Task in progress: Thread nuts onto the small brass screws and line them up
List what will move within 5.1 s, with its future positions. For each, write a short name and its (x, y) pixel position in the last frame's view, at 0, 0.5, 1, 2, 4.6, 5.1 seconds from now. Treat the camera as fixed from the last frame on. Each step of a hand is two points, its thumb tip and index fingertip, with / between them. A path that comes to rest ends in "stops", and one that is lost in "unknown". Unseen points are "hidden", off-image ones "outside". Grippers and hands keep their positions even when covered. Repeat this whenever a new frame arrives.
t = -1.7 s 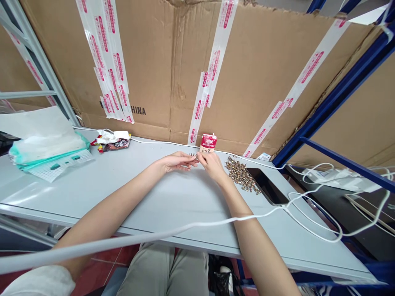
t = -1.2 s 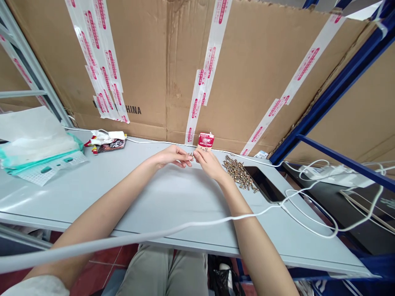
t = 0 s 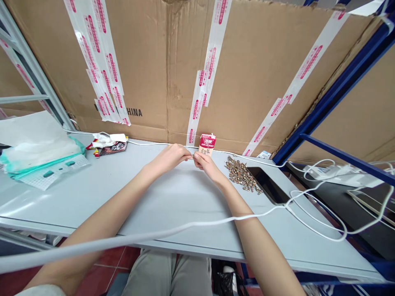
right hand: (195, 153)/(198, 164) (194, 157)/(195, 157) (195, 156)/(193, 155) (193, 159)/(194, 158) (258, 184)/(272, 176) (259, 182)/(273, 175)

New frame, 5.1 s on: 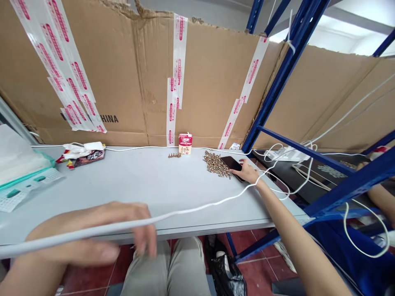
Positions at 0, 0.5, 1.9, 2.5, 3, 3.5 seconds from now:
right hand: (231, 169)/(241, 161) (247, 181)/(247, 174) (236, 174)/(234, 174) (191, 249)/(178, 213) (255, 287)/(241, 253) (236, 253)/(231, 255)

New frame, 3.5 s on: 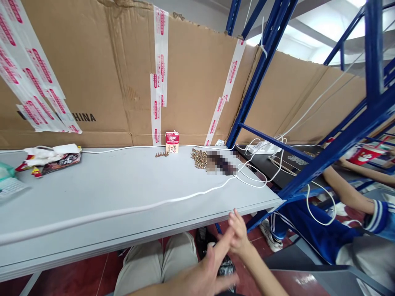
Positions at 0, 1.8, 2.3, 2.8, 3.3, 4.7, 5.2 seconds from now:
right hand: (224, 239)/(220, 241) (225, 153)/(220, 155) (227, 142)/(220, 149) (223, 148)/(218, 151) (216, 152)/(212, 152) (229, 170)/(223, 150) (228, 168)/(225, 151)

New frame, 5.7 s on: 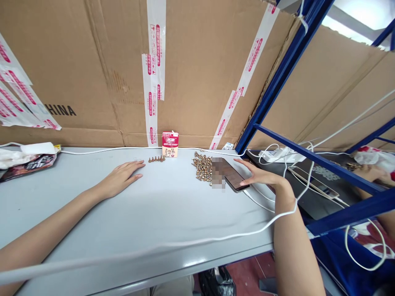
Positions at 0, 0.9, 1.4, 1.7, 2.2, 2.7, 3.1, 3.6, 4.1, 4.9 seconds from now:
small brass screw: (150, 160) (150, 160) (150, 160) (150, 160) (150, 160) (159, 167) (159, 168) (151, 163) (151, 163) (162, 166)
left hand: (141, 175)/(145, 165) (140, 170)/(144, 162) (138, 160)/(141, 152) (148, 164)/(152, 152) (146, 163)/(149, 164) (159, 170)/(161, 168) (159, 170)/(162, 167) (134, 160)/(137, 159) (137, 161)/(140, 162) (161, 167)/(159, 166)
right hand: (241, 182)/(235, 160) (241, 160)/(242, 149) (190, 157)/(180, 155) (164, 171)/(154, 169) (161, 177)/(157, 179) (164, 174)/(159, 170) (162, 176)/(162, 173) (163, 174)/(162, 174) (162, 176)/(162, 174) (164, 168)/(162, 168)

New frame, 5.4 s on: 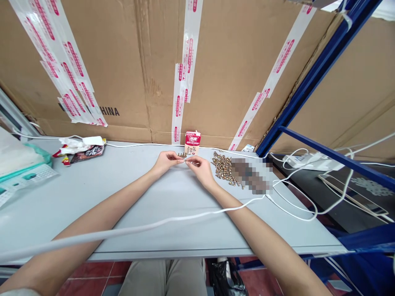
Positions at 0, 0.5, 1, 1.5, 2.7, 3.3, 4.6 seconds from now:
left hand: (185, 162)/(181, 161) (186, 161)/(184, 158) (186, 160)/(184, 159) (188, 161)/(186, 159) (191, 163)/(189, 161) (187, 157)/(190, 163) (190, 163)/(190, 166)

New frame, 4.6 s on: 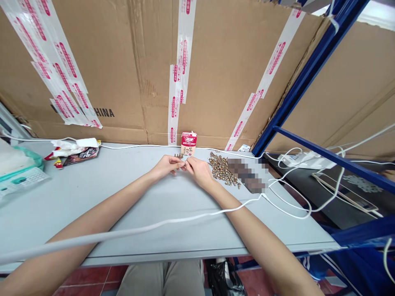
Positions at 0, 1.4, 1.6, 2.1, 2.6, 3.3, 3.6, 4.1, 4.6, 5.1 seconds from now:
right hand: (185, 163)/(186, 168) (187, 160)/(187, 169) (187, 159)/(187, 169) (185, 163)/(186, 171) (189, 159)/(190, 168) (186, 160)/(183, 157) (186, 164)/(185, 161) (186, 164)/(185, 163) stops

